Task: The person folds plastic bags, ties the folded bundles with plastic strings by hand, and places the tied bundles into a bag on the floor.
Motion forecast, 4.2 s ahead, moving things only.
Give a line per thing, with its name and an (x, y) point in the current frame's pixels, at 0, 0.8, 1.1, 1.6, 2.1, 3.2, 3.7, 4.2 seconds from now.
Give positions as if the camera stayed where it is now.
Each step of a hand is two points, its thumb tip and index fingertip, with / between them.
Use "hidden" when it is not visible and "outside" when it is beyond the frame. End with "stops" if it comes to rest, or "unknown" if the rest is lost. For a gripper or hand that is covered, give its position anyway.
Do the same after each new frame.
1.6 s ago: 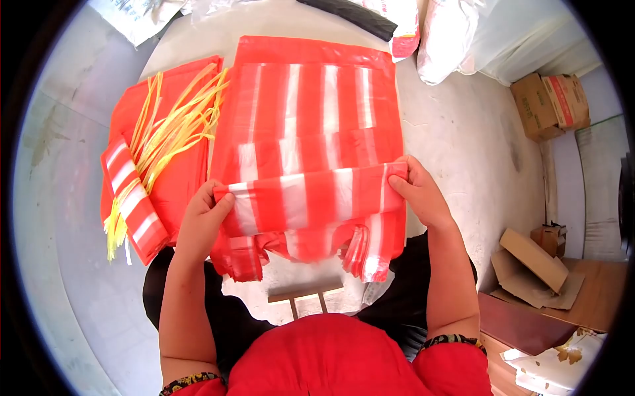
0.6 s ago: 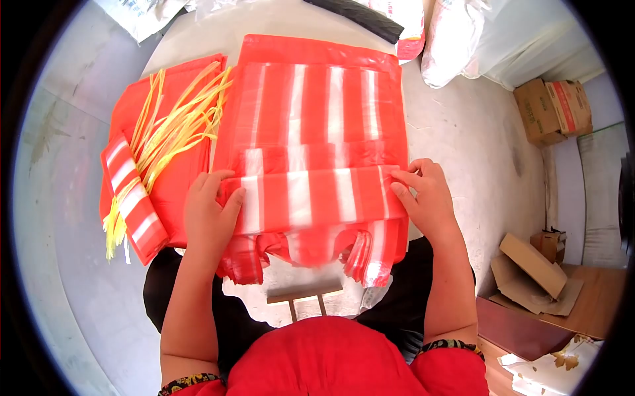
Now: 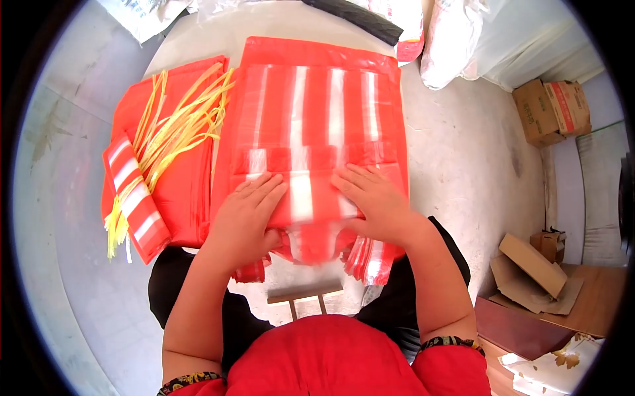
red and white striped plastic bag bundle: (316, 194) (314, 185) (312, 165) (311, 163) (323, 160) (318, 190) (316, 180) (313, 175)
left hand: (268, 228)/(282, 184) (234, 203)/(235, 174) (285, 198)/(290, 148) (275, 178)/(289, 150) (281, 188)/(276, 178) (289, 205)/(285, 193) (285, 199)/(286, 185) (301, 207)/(290, 161)
right hand: (344, 223)/(335, 178) (389, 189)/(386, 158) (334, 192)/(329, 147) (341, 171)/(325, 152) (384, 140)/(380, 124) (312, 189)/(314, 180) (336, 154)/(335, 152) (322, 165)/(337, 133)

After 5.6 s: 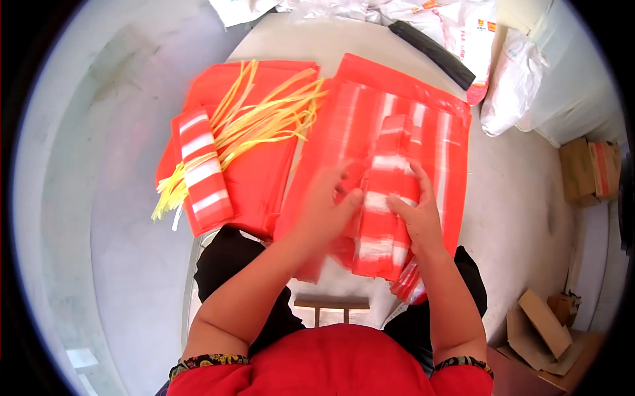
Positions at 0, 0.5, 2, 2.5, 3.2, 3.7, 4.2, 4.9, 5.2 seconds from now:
red and white striped plastic bag bundle: (387, 196) (390, 195) (371, 201) (372, 204) (378, 207) stops
yellow plastic string: hidden hidden (307, 165) (311, 170) (404, 208) (407, 206) (359, 190) (354, 183) (359, 177)
left hand: (360, 198)/(349, 163) (278, 166)/(272, 148) (337, 196)/(340, 179) (349, 204)/(355, 185) (364, 210)/(368, 189) (366, 216)/(370, 193) (367, 218)/(368, 202) (333, 179)/(327, 177) (363, 198)/(366, 191)
right hand: (389, 199)/(408, 164) (392, 200)/(410, 164) (373, 213)/(398, 166) (399, 204)/(393, 174) (469, 207)/(465, 204) (425, 212)/(432, 218) (387, 203)/(371, 194) (373, 211)/(364, 193) (371, 209)/(365, 193)

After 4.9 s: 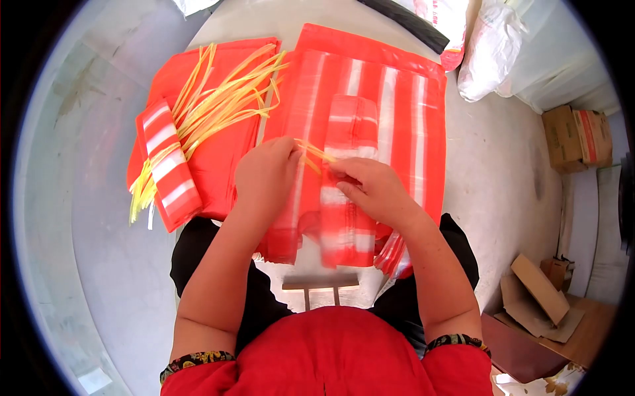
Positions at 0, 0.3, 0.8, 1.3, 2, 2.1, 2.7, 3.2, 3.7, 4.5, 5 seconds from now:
red and white striped plastic bag bundle: (347, 181) (357, 181) (357, 185) (365, 184) (367, 188) stops
yellow plastic string: (319, 154) (324, 148) (357, 162) (361, 167) (360, 171) (359, 181) (357, 168) (359, 170) (354, 167) (371, 168) (357, 171)
left hand: (297, 152)/(290, 151) (330, 170)/(333, 162) (343, 173)/(349, 156) (355, 172)/(350, 169) (356, 167)/(359, 168) (358, 167)/(362, 169) (343, 168)/(322, 167) (345, 170)/(330, 170) (348, 174)/(333, 178) (357, 180)/(360, 169) (352, 169)/(349, 170)
right hand: (343, 183)/(332, 164) (340, 180)/(333, 164) (348, 170)/(343, 164) (372, 171)/(364, 153) (362, 178)/(357, 157) (369, 177)/(360, 161) (394, 176)/(393, 179) (387, 164)/(383, 179) (360, 173)/(367, 181) (362, 170)/(358, 180) (363, 182)/(363, 174)

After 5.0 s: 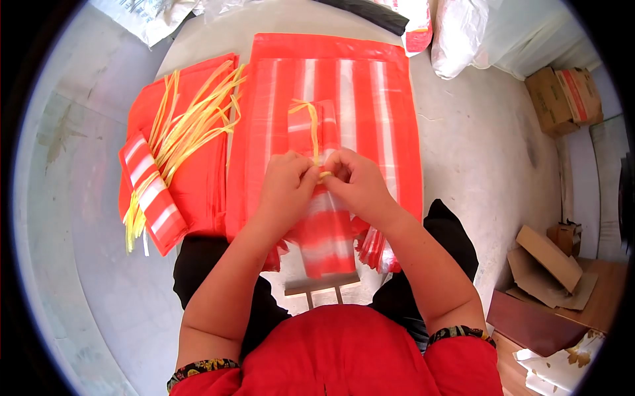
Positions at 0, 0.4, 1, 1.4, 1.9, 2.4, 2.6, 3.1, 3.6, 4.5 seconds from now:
red and white striped plastic bag bundle: (320, 190) (320, 190) (320, 190) (320, 190) (319, 189) (284, 197) (297, 199) (361, 191) (367, 191) (457, 269)
yellow plastic string: (320, 170) (324, 171) (325, 176) (320, 178) (323, 183) (296, 191) (307, 193) (355, 184) (359, 186) (410, 228)
left hand: (314, 170)/(312, 171) (320, 183)/(317, 178) (315, 181)/(313, 177) (306, 174)/(306, 170) (285, 166)/(280, 161) (277, 185)/(290, 178) (289, 189)/(298, 174) (352, 226)/(352, 211) (349, 230)/(351, 210) (410, 300)/(396, 246)
right hand: (327, 180)/(327, 172) (331, 174)/(321, 164) (327, 184)/(318, 177) (333, 189)/(327, 185) (352, 186)/(342, 168) (341, 169)/(333, 132) (326, 176)/(345, 137) (368, 171)/(369, 129) (341, 148)/(343, 120) (428, 264)/(426, 216)

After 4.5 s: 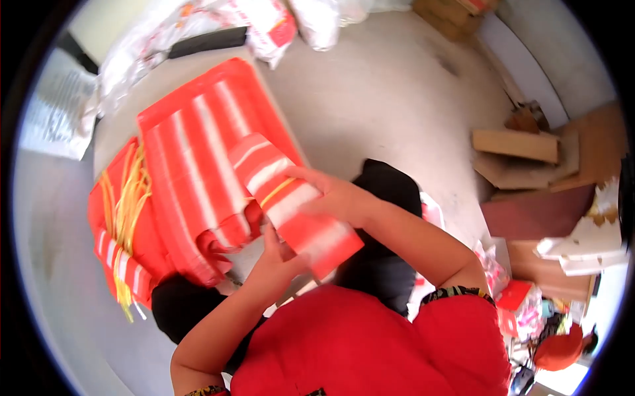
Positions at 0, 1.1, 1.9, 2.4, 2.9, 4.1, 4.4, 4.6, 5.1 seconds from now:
red and white striped plastic bag bundle: (288, 198) (398, 243) (397, 243) (393, 242) (397, 242) (400, 240) (400, 240) (400, 240) hidden
yellow plastic string: (277, 190) (393, 244) hidden hidden (388, 247) (388, 247) (388, 247) hidden hidden
left hand: (308, 250)/(282, 211) (275, 275)/(275, 268) (270, 284)/(270, 279) (274, 283)/(273, 280) (271, 284)/(271, 281) (277, 286)/(274, 281) (276, 286)/(274, 279) (278, 286)/(275, 279) (286, 288)/(282, 278)
right hand: (307, 211)/(289, 173) (396, 260)/(402, 235) (385, 227)/(390, 210) (381, 223)/(383, 209) (383, 263)/(384, 248) (402, 236)/(412, 221) (403, 235)/(413, 222) (390, 238)/(395, 224) (403, 195)/(398, 179)

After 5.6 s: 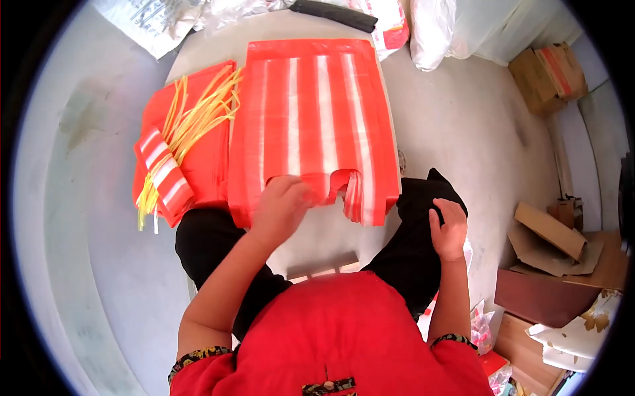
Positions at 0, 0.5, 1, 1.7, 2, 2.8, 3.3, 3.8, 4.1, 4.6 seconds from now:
left hand: (307, 203)/(308, 189) (313, 202)/(320, 166) (297, 198)/(305, 164) (291, 170)/(295, 161) (215, 148)/(227, 139) (241, 172)/(232, 144) (239, 193)/(244, 169) (237, 163)/(237, 162) (256, 161)/(252, 152) (275, 160)/(278, 151)
right hand: (433, 211)/(436, 202) (437, 212)/(438, 205) (332, 187)/(323, 181) (315, 170)/(307, 154) (312, 160)/(306, 152) (306, 175)/(301, 164) (261, 194)/(246, 181) (257, 198)/(249, 180) (301, 155)/(304, 138) (310, 160)/(311, 149)

